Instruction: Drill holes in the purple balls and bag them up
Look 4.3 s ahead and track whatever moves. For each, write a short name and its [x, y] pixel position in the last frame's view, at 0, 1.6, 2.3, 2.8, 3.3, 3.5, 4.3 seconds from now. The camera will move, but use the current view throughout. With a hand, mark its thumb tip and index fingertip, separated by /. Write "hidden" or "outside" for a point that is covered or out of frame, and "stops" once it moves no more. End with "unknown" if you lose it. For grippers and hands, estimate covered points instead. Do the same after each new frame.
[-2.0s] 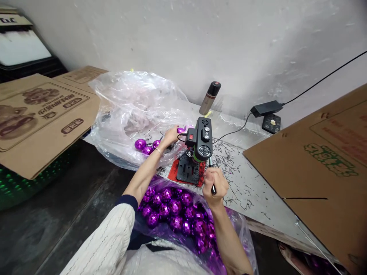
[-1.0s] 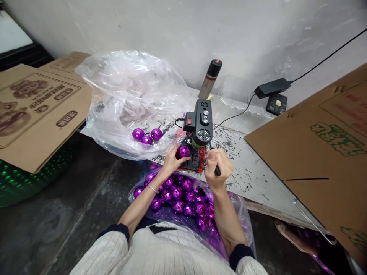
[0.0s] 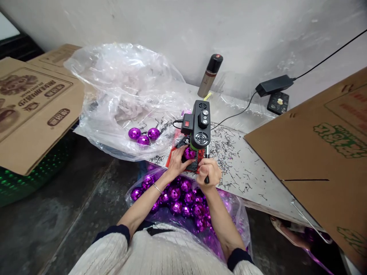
purple faceted ball: [190, 154] [196, 195] hidden hidden hidden hidden hidden
purple faceted ball: hidden hidden [188, 110] [170, 117] [147, 126] [152, 145] [188, 154]
black drill press lever: [206, 176] [215, 172] [210, 175] [210, 175] [210, 174] [211, 173] [216, 171]
left hand: [195, 159]/[189, 146] [200, 209]/[200, 184] unknown
right hand: [203, 166]/[198, 171] [210, 157]/[204, 167] [206, 162]/[201, 170] [206, 162]/[200, 170] [206, 161]/[201, 170] [206, 161]/[201, 170] [209, 158]/[204, 166]

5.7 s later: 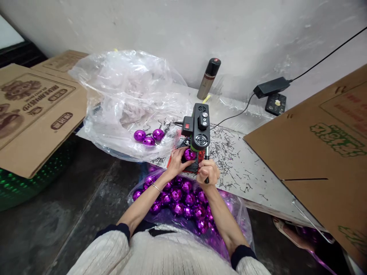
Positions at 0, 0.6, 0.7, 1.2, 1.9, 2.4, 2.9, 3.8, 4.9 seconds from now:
purple faceted ball: [190, 154] [187, 162] [189, 190] [184, 203] [184, 203] [184, 203] [184, 203] hidden hidden
pair of purple faceted balls: [144, 138] [144, 138] [144, 138] [144, 138] [144, 138] [144, 138] [144, 138] [150, 142] [134, 133]
black drill press lever: [206, 176] [218, 171] [216, 173] [217, 169] [215, 167] stops
left hand: [194, 160]/[188, 148] [193, 172]/[188, 154] [192, 201]/[191, 177] [172, 178]/[173, 166] [145, 136]/[142, 129] [135, 138]/[134, 131] [138, 137]/[135, 130] [153, 154]/[154, 140] [142, 139]/[139, 129]
right hand: [204, 171]/[199, 172] [212, 157]/[205, 165] [210, 159]/[204, 167] [206, 160]/[210, 157] [213, 114]/[214, 116] [186, 124]/[187, 116] [185, 120]/[185, 113] [160, 141]/[154, 131] [165, 136]/[155, 137]

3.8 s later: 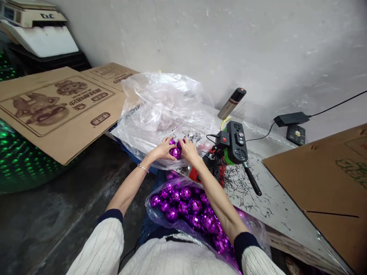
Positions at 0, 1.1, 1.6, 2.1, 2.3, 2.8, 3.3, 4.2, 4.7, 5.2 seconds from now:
purple faceted ball: [181, 145] [189, 147] [222, 208] [238, 225] [236, 231] [221, 227] hidden hidden hidden hidden
pair of purple faceted balls: [174, 149] [167, 139] [181, 186] [199, 198] [205, 213] [202, 219] [204, 222] [198, 233] [198, 233] hidden
clear plastic bag of purple balls: [198, 215] [198, 215] [198, 215] [198, 215] [198, 215] [198, 215] [198, 215] [201, 229] [200, 234] [201, 233]
left hand: [175, 161]/[177, 148] [173, 145]/[169, 136] [189, 196]/[187, 187] [188, 188]/[203, 191] [211, 234]/[208, 207] [201, 243]/[208, 216] [201, 246]/[209, 219] [179, 184]/[175, 175] [175, 176]/[176, 174] [189, 178]/[188, 172]
right hand: [184, 150]/[179, 140] [193, 146]/[183, 146] [227, 211]/[221, 199] [243, 229]/[236, 216] [227, 226]/[231, 214] [215, 219]/[219, 205] [214, 226]/[212, 212] [231, 223]/[232, 217] [257, 231]/[252, 231] [226, 222]/[223, 225]

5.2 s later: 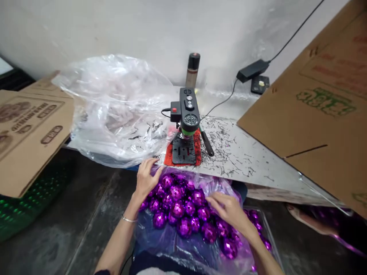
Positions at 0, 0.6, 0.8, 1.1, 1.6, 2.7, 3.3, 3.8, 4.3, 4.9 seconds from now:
left hand: [162, 165]/[161, 160] [188, 140]/[189, 139] stops
right hand: [208, 196]/[207, 200] [205, 162]/[203, 164] [204, 163]/[203, 165] [206, 161]/[204, 162] [203, 150]/[204, 137] [204, 143]/[202, 133] [204, 144]/[202, 135] stops

